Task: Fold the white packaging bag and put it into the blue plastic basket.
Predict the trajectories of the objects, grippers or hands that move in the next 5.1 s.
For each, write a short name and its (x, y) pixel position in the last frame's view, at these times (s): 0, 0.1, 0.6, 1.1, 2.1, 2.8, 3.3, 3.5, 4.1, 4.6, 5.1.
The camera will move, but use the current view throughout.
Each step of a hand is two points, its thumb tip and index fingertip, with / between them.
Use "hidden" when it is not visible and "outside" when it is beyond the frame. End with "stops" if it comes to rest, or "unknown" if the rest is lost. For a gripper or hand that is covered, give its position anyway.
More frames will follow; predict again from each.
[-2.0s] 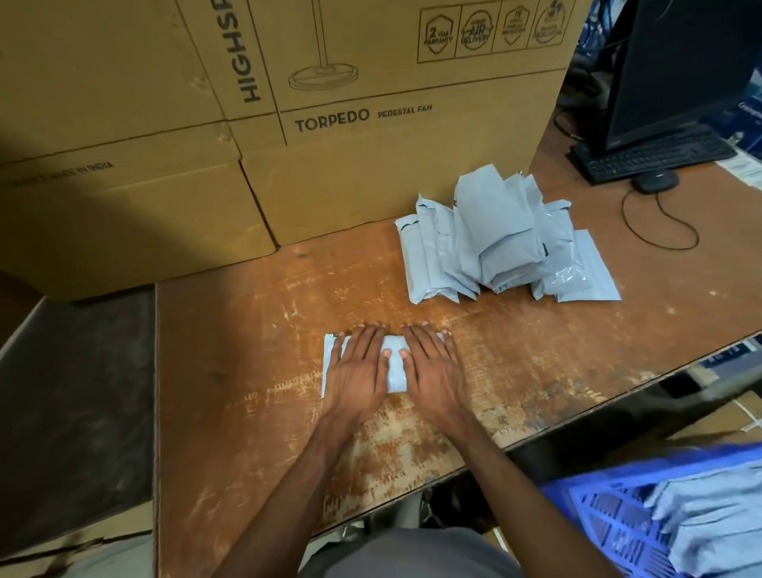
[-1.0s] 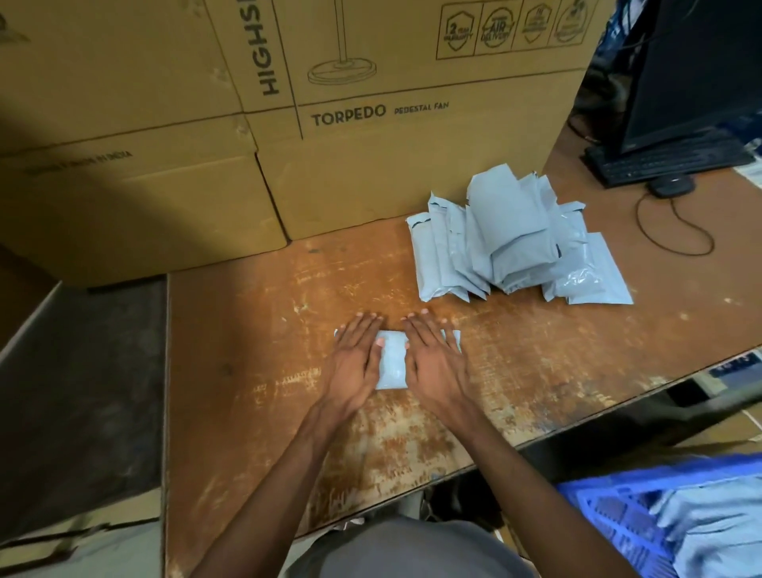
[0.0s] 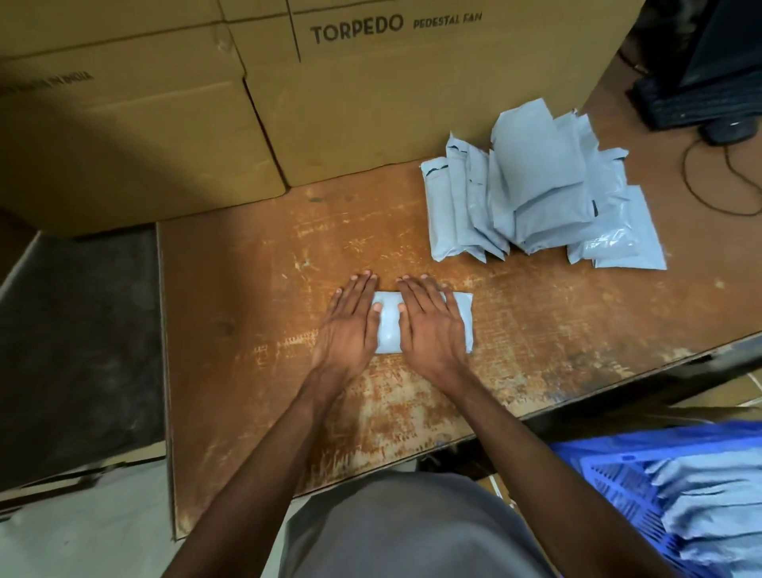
white packaging bag: (405, 322) (406, 321) (404, 322) (404, 320) (409, 317) (406, 321) (407, 321) (406, 318) (450, 340) (612, 398) outside
left hand: (371, 304)/(370, 277) (375, 306)/(374, 279) (383, 308)/(380, 283) (386, 307)/(382, 280) (360, 311)/(344, 285) (394, 309)/(396, 281) (396, 308)/(397, 280) (397, 308)/(396, 281) (431, 324)/(442, 305) (592, 395)/(632, 374) outside
right hand: (406, 305)/(405, 284) (406, 306)/(404, 283) (433, 313)/(429, 284) (431, 313)/(429, 286) (466, 314)/(476, 288) (430, 313)/(432, 290) (430, 313)/(432, 288) (429, 313)/(435, 293) (450, 348)/(474, 320) (613, 449)/(641, 437) outside

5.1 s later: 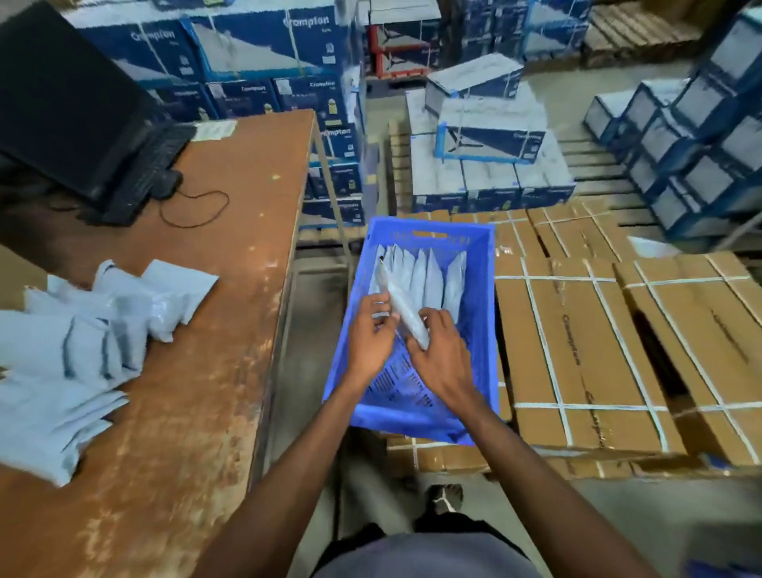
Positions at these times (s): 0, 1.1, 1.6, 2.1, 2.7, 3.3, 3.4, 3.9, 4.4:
white packaging bag: (402, 304) (448, 289) stops
left hand: (389, 319)/(387, 303) (439, 290)/(435, 283) (439, 280)/(435, 275) (444, 280)/(438, 272) (426, 288)/(421, 273) (410, 313)/(407, 295) (407, 322)/(402, 303) (398, 388)/(373, 360) (313, 513)/(273, 491)
right hand: (410, 336)/(419, 319) (447, 298)/(451, 301) (452, 306)/(450, 316) (452, 317)/(454, 310) (441, 303)/(446, 285) (436, 314)/(445, 295) (435, 322)/(443, 303) (439, 368)/(436, 337) (365, 461)/(355, 419)

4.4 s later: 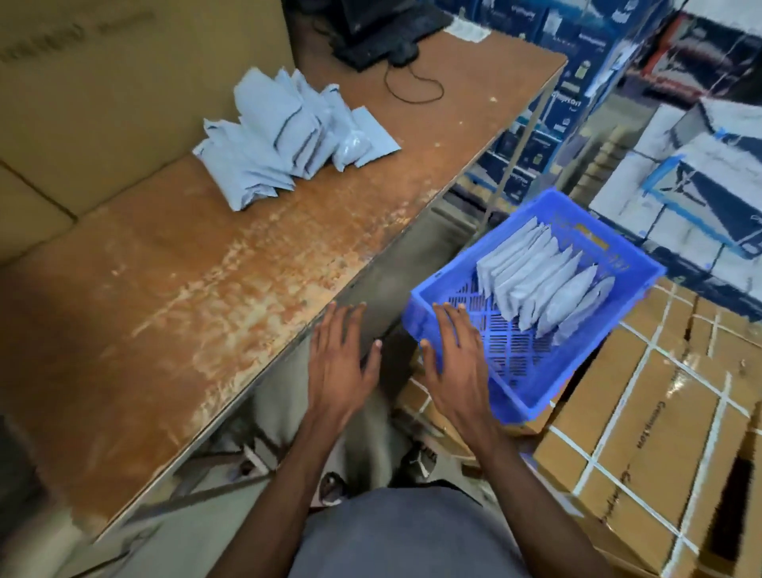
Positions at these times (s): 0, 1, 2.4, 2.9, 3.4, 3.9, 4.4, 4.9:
white packaging bag: (218, 174) (218, 174) (212, 262) (226, 274) (233, 276) stops
left hand: (373, 342)/(358, 307) (252, 235)/(229, 214) (192, 269)/(181, 261) (209, 259)/(203, 253) (217, 267)/(202, 251) (213, 264)/(197, 248) (200, 267)/(187, 255) (200, 266)/(187, 252)
right hand: (429, 342)/(442, 310) (285, 228)/(284, 200) (246, 247)/(244, 229) (228, 245)/(227, 236) (235, 251)/(230, 236) (231, 250)/(227, 234) (212, 255)/(211, 242) (214, 255)/(210, 240)

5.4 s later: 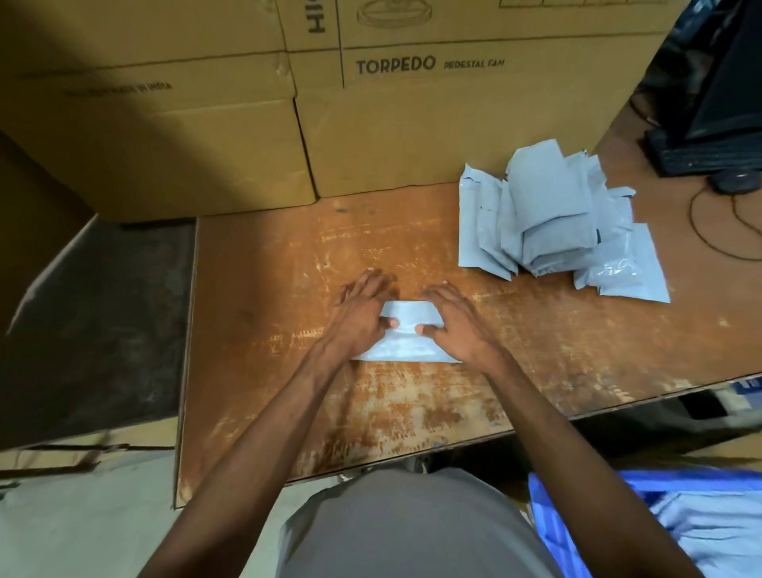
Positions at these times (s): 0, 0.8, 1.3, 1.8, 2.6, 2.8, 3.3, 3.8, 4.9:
white packaging bag: (406, 330) (395, 318) stops
left hand: (394, 321)/(394, 290) (379, 356)/(384, 330) (395, 307)/(390, 286) (391, 314)/(388, 287) (388, 306)/(384, 281) (383, 306)/(375, 279) (381, 310)/(374, 282) (382, 309)/(376, 283) (384, 316)/(383, 275)
right hand: (418, 327)/(423, 295) (436, 357)/(422, 326) (428, 316)/(427, 300) (419, 308)/(421, 287) (419, 305)/(422, 282) (416, 303)/(419, 279) (416, 307)/(417, 284) (415, 307)/(414, 283) (409, 313)/(419, 287)

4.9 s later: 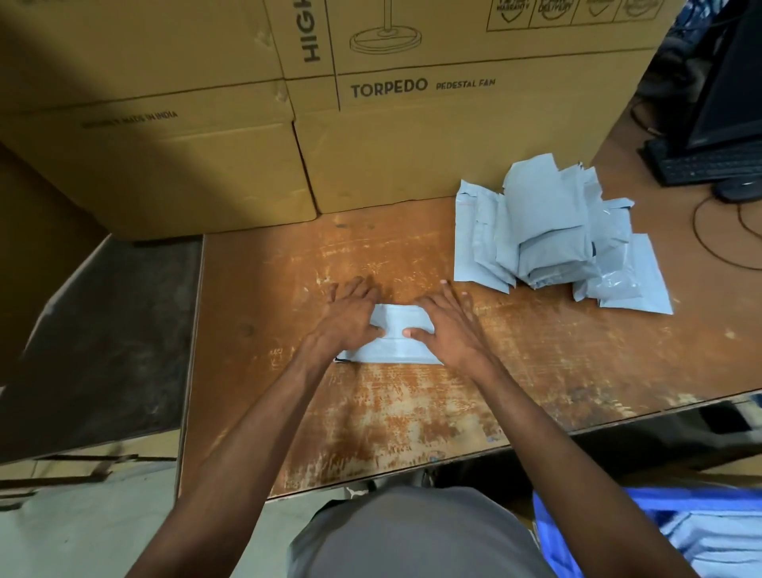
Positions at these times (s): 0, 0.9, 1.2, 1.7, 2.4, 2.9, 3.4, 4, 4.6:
white packaging bag: (394, 334) (461, 372) (595, 476) outside (609, 533) (595, 521) (610, 515) (626, 513) (627, 517)
left hand: (381, 329)/(381, 289) (436, 369)/(458, 364) (561, 444)/(602, 436) outside (655, 555)/(653, 534) (646, 540)/(651, 526) (634, 534)/(653, 520) (623, 536)/(650, 531) outside
right hand: (406, 327)/(416, 301) (465, 404)/(477, 383) (574, 523)/(596, 524) outside outside/(628, 574) outside/(618, 553) outside/(623, 549) outside/(619, 551) outside

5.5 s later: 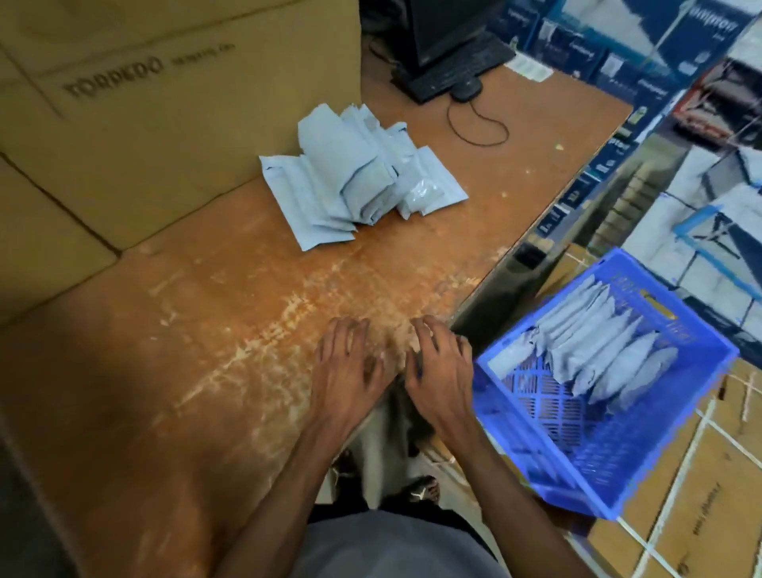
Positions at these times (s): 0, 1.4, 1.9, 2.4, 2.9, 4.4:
white packaging bag: (293, 205) (295, 209) (277, 243) (278, 310) (277, 334) (278, 333)
left hand: (378, 354)/(363, 324) (312, 236)/(296, 231) (253, 260)/(276, 259) (250, 295)/(233, 279) (271, 322)/(250, 305) (244, 346)/(216, 326)
right hand: (414, 355)/(417, 324) (354, 259)/(347, 234) (318, 274)/(299, 258) (303, 273)/(304, 265) (294, 311)/(284, 288) (270, 328)/(255, 303)

